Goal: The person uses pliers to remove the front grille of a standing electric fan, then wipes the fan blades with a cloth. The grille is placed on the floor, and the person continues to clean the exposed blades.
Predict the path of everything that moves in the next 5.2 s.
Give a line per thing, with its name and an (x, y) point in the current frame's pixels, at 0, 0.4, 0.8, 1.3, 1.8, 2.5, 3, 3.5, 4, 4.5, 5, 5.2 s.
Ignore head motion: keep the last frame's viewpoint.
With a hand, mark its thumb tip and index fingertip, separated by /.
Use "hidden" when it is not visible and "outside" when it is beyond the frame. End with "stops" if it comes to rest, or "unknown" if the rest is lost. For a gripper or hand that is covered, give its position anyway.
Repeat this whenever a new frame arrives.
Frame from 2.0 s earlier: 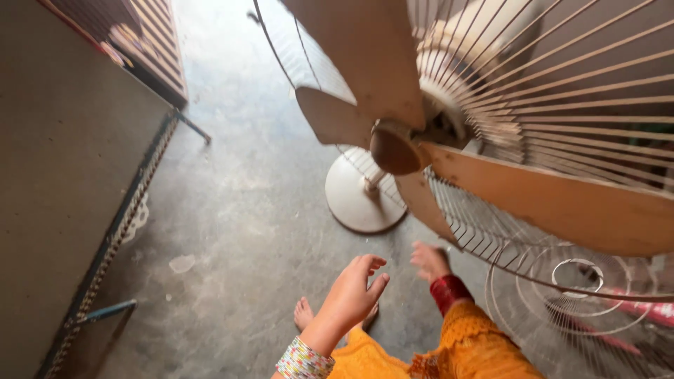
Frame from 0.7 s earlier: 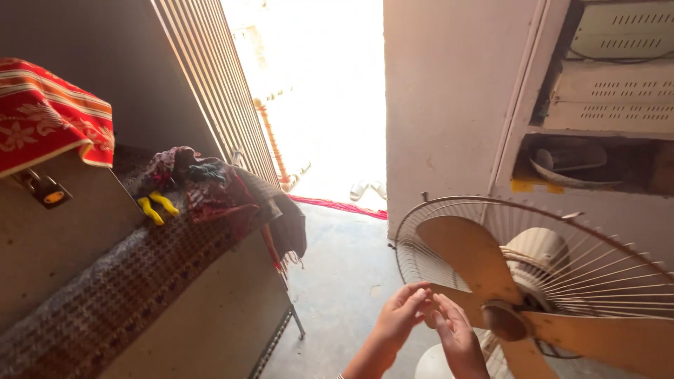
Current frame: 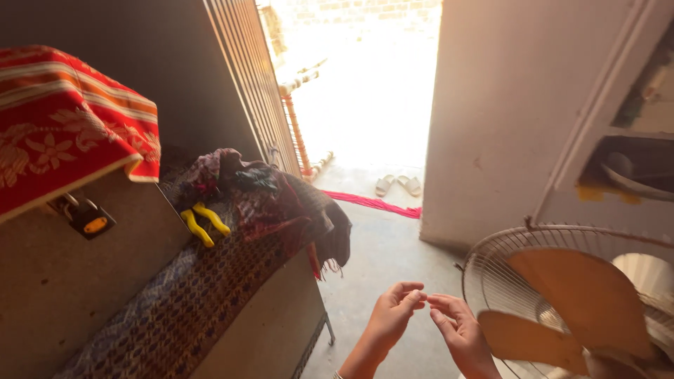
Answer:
small dark cloth: (254, 180) (254, 180) (260, 192) (302, 190) (435, 290) outside (605, 340) (596, 342) (586, 326) (551, 263) stops
beige standing electric fan: (590, 332) (590, 332) (590, 332) (590, 332) (590, 332) (590, 332) (590, 332) (624, 347) (619, 344) (594, 309) (572, 276) (572, 276)
left hand: (414, 295)/(419, 290) (315, 215)/(314, 208) (260, 195)/(249, 182) (287, 177)/(284, 175) (411, 263)/(412, 268) outside (600, 336)/(595, 310) (592, 334)/(585, 311) (583, 320)/(569, 295) (547, 253)/(543, 243) (545, 256)/(542, 247) (550, 253)/(543, 244)
right hand: (438, 317)/(432, 304) (419, 280)/(412, 276) (433, 283)/(426, 278) (410, 285)/(405, 277) (434, 293)/(438, 281) outside outside outside outside outside (644, 263)/outside (586, 254)/(612, 242)

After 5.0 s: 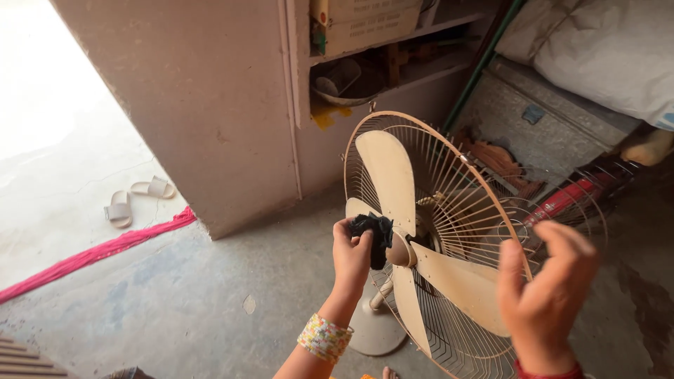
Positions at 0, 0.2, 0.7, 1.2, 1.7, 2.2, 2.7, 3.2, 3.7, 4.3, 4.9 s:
small dark cloth: (374, 236) (375, 232) (386, 178) (398, 180) (402, 189) (377, 179) (365, 154) (372, 145) (401, 182) (403, 204) (403, 213)
beige standing electric fan: (414, 249) (414, 249) (417, 240) (420, 233) (425, 233) (415, 235) (412, 238) (409, 240) (417, 237) stops
left hand: (369, 232)/(357, 221) (369, 225)/(355, 217) (386, 183)/(372, 172) (396, 189)/(390, 168) (399, 197)/(393, 172) (378, 186)/(369, 167) (365, 162)/(358, 144) (372, 171)/(368, 139) (395, 205)/(392, 176) (396, 219)/(398, 191) (403, 229)/(402, 204)
right hand: (498, 243)/(525, 230) (427, 237)/(435, 212) (401, 221)/(417, 185) (409, 223)/(420, 188) (413, 222)/(420, 183) (420, 228)/(421, 188) (415, 226)/(419, 187) (413, 232)/(421, 195) (412, 231)/(424, 192) (416, 229)/(419, 188) (419, 230)/(419, 187)

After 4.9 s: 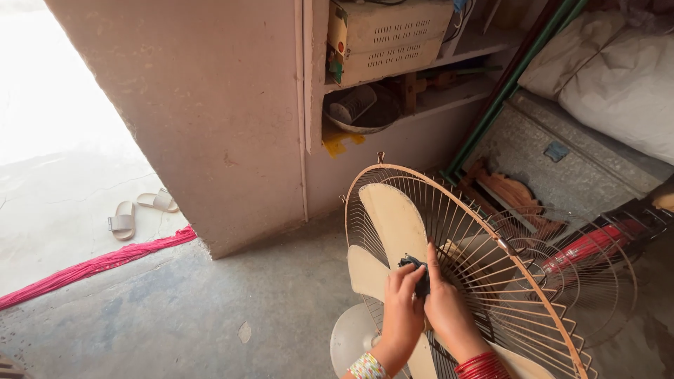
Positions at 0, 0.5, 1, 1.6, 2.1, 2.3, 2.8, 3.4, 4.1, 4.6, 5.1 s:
small dark cloth: (417, 274) (410, 246) (380, 206) (383, 245) (385, 242) (399, 281) (410, 229) (393, 186) (413, 253) (411, 248) (395, 206)
left hand: (415, 291)/(417, 264) (405, 262)/(408, 240) (378, 221)/(377, 202) (382, 252)/(376, 237) (385, 250)/(379, 235) (398, 281)/(391, 267) (408, 245)/(408, 223) (389, 203)/(390, 180) (412, 265)/(410, 243) (411, 258)/(408, 239) (394, 213)/(394, 196)

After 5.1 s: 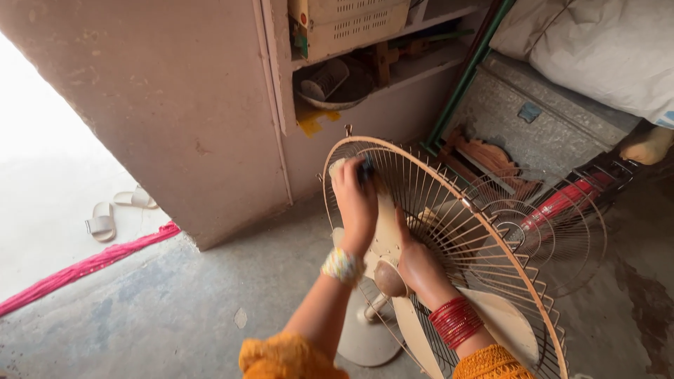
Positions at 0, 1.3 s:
small dark cloth: (364, 172) (386, 244)
left hand: (365, 179)/(362, 161) (386, 249)/(379, 235)

